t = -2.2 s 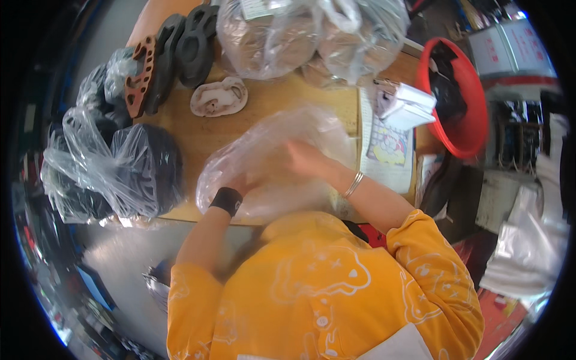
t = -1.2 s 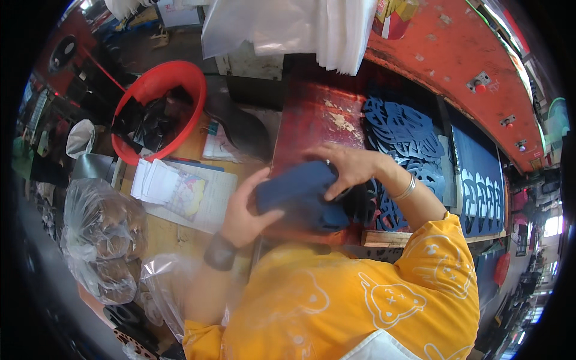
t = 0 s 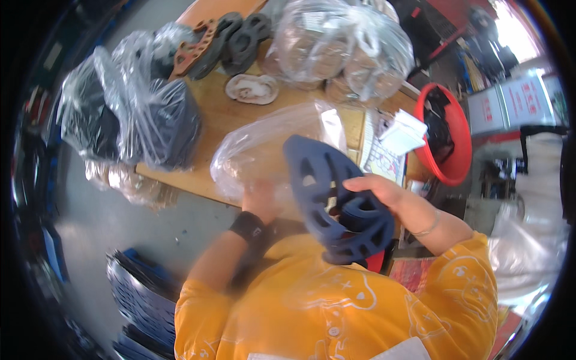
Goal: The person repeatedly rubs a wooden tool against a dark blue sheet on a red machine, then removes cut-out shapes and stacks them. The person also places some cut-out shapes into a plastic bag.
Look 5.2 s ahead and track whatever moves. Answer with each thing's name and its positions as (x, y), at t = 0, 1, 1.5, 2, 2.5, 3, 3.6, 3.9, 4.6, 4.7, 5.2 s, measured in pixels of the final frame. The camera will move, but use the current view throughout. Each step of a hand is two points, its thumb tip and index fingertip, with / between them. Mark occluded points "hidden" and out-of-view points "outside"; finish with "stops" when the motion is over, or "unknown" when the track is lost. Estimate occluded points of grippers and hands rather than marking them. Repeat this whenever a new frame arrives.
clear plastic bag: (270, 151) (263, 149) (254, 156) (249, 150) (251, 164) (344, 194) stops
stack of dark blue cut-out shapes: (338, 201) (262, 149) (260, 152) (247, 151) (241, 152) (266, 151) hidden hidden hidden hidden hidden
stack of dark blue cut-out shapes: (393, 348) (393, 348) (393, 348) (393, 348) (393, 348) (393, 348) (373, 338) (380, 356) (374, 357) (367, 356) (366, 356)
left hand: (284, 207)/(271, 182) (258, 190)/(241, 173) (190, 153)/(197, 153) (189, 150)/(202, 147) (204, 157)/(213, 161) (306, 74)/(308, 63) (389, 319)/(404, 307) (373, 348)/(397, 357) (385, 345)/(387, 356) (379, 348)/(376, 356) (375, 349)/(370, 351)
right hand: (342, 185)/(327, 192) (271, 146)/(262, 154) (267, 144)/(259, 150) (252, 143)/(247, 144) (245, 157)/(255, 153) (378, 237)/(389, 226) (361, 355)/(371, 355) outside (363, 355)/(374, 359) (358, 356)/(366, 357) outside

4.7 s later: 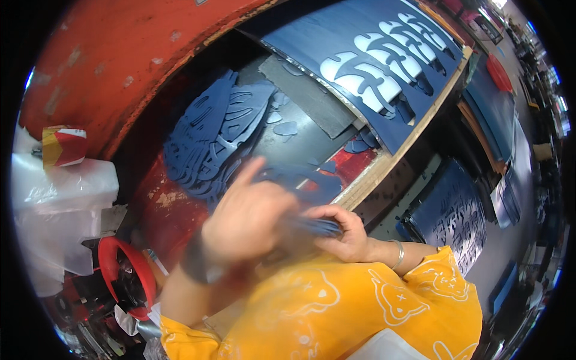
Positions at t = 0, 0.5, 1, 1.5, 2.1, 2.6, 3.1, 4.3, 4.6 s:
stack of dark blue cut-out shapes: (301, 231) (307, 208) (167, 248) (226, 246) (232, 238) (228, 237) (214, 244) stops
left hand: (275, 230)/(292, 209) (285, 214)/(297, 191) (171, 278)/(125, 240) (228, 264)/(203, 250) (236, 258)/(205, 239) (227, 256)/(203, 246) (226, 253)/(204, 243) (222, 252)/(208, 246) (220, 251)/(207, 246)
right hand: (312, 245)/(306, 214) (346, 210)/(352, 174) (235, 229)/(198, 206) (272, 229)/(224, 209) (264, 240)/(224, 207) (265, 237)/(230, 208) (232, 229)/(220, 232) (235, 228)/(230, 229) (241, 222)/(229, 227)

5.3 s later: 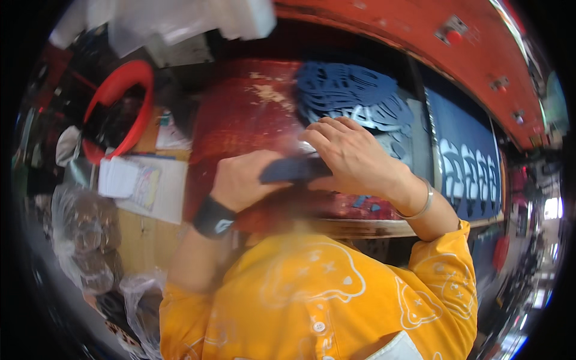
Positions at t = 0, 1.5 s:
clear plastic bag: (143, 308) (167, 290)
stack of dark blue cut-out shapes: (300, 169) (151, 282)
left hand: (291, 180)/(285, 159) (200, 254)/(196, 249)
right hand: (316, 172)/(311, 141) (139, 279)/(146, 280)

